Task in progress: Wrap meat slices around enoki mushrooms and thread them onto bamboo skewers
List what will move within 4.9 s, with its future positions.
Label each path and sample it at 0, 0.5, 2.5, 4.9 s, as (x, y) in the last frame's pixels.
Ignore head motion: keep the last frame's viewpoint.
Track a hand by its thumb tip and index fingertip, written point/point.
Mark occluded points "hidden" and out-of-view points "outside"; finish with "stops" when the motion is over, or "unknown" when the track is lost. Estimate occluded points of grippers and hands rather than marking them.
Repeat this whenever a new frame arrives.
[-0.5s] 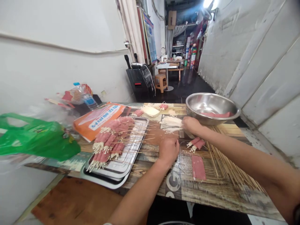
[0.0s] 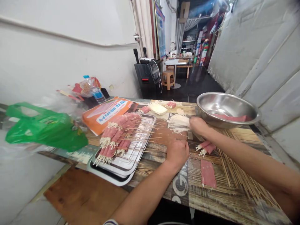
small bunch of enoki mushrooms: (182, 126) (184, 124) (199, 133) (199, 173)
left hand: (186, 144)/(185, 148) (187, 144)/(186, 148) (201, 139)/(200, 145) (201, 186)/(200, 180)

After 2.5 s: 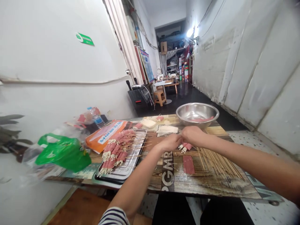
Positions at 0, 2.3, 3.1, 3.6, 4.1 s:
small bunch of enoki mushrooms: (180, 135) (188, 170) hidden hidden hidden
left hand: (182, 139)/(184, 145) (189, 180)/(189, 176) (188, 168)/(192, 168) (184, 172)/(189, 169) (188, 169)/(192, 170)

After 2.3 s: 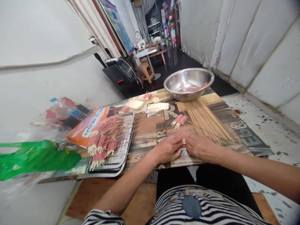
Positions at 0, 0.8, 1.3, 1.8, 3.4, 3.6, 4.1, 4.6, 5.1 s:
pink meat slice: (183, 139) (183, 137) (180, 136) (180, 136) (176, 136) (176, 135) hidden hidden hidden
left hand: (185, 151)/(185, 147) (183, 141)/(187, 141) (180, 146)/(185, 142) (183, 143)/(187, 142) (179, 139)/(181, 134) (180, 139)/(180, 138) (179, 137)/(179, 138) (177, 133)/(179, 137) (177, 135)/(179, 134)
right hand: (188, 146)/(184, 144) (183, 140)/(183, 142) (182, 139)/(187, 142) (185, 146)/(181, 144) (179, 138)/(180, 140) (181, 137)/(182, 140) (177, 136)/(178, 140) (175, 134)/(177, 134) (177, 135)/(178, 137)

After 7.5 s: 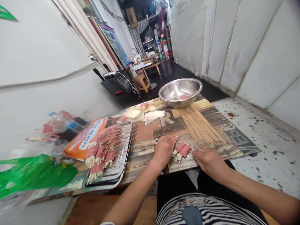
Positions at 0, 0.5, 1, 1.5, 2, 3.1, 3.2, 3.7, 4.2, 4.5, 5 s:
bamboo skewer with meat and enoki rolls: (185, 151) (185, 150) (181, 147) (180, 145) (172, 134) stops
meat and enoki roll: (180, 148) (179, 146) (177, 143) (176, 143) (168, 133) stops
pink meat slice: (175, 140) (175, 139) (174, 140) (174, 140) (165, 131) stops
bamboo skewer: hidden hidden hidden hidden (189, 122) (187, 141) (187, 142) (189, 146) stops
left hand: (177, 140)/(177, 141) (177, 139)/(175, 144) (176, 140)/(176, 146) (179, 147)/(176, 144) (171, 136)/(168, 135) (174, 138)/(168, 131) (174, 138)/(168, 131) (173, 139)/(168, 133) stops
right hand: (195, 154)/(196, 161) (194, 154)/(194, 160) (192, 150)/(190, 156) (187, 149)/(186, 153) (187, 120)/(190, 123) (203, 152)/(195, 149) unknown

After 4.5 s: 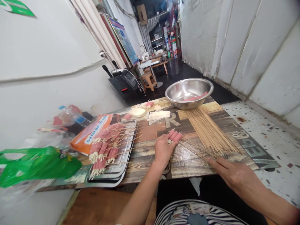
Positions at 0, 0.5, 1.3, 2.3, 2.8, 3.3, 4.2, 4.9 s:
bamboo skewer with meat and enoki rolls: (178, 137) (177, 137) (178, 137) (178, 137) (175, 130) (172, 122) (145, 105) (126, 117)
meat and enoki roll: (174, 136) (174, 136) (174, 135) (175, 135) (173, 127) (172, 120) (145, 104) hidden
pink meat slice: (171, 133) (171, 133) (171, 134) (171, 133) (170, 126) (168, 119) hidden hidden
small bunch of enoki mushrooms: (169, 141) (170, 142) (171, 142) (172, 142) (169, 132) (166, 124) hidden hidden
bamboo skewer: (194, 151) (194, 150) (191, 147) (185, 142) (185, 133) (185, 124) hidden hidden
left hand: (176, 142)/(173, 137) (176, 142)/(173, 136) (177, 142)/(175, 137) (179, 141)/(175, 132) (166, 150)/(165, 145) (169, 152)/(169, 147) (168, 155)/(171, 153) (159, 158)/(161, 154)
right hand: (225, 167)/(209, 161) (226, 165)/(209, 159) (220, 160)/(203, 155) (199, 149)/(189, 147) unknown

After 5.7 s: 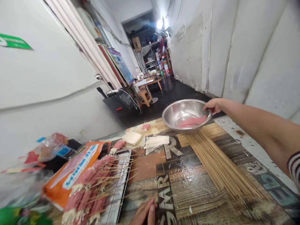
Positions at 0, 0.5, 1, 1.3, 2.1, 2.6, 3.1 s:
stainless steel bowl: (184, 121) (182, 125) (185, 184) (183, 184) (185, 185) (189, 185) (188, 188)
stack of pink meat slices: hidden (198, 122) (199, 172) (198, 174) (203, 181) (191, 173) (183, 202)
stack of pink meat slices: hidden (178, 127) (179, 180) (179, 184) (189, 193) (184, 194) (182, 211)
stack of pink meat slices: hidden (177, 139) (181, 204) (178, 207) (175, 205) (175, 208) (175, 223)

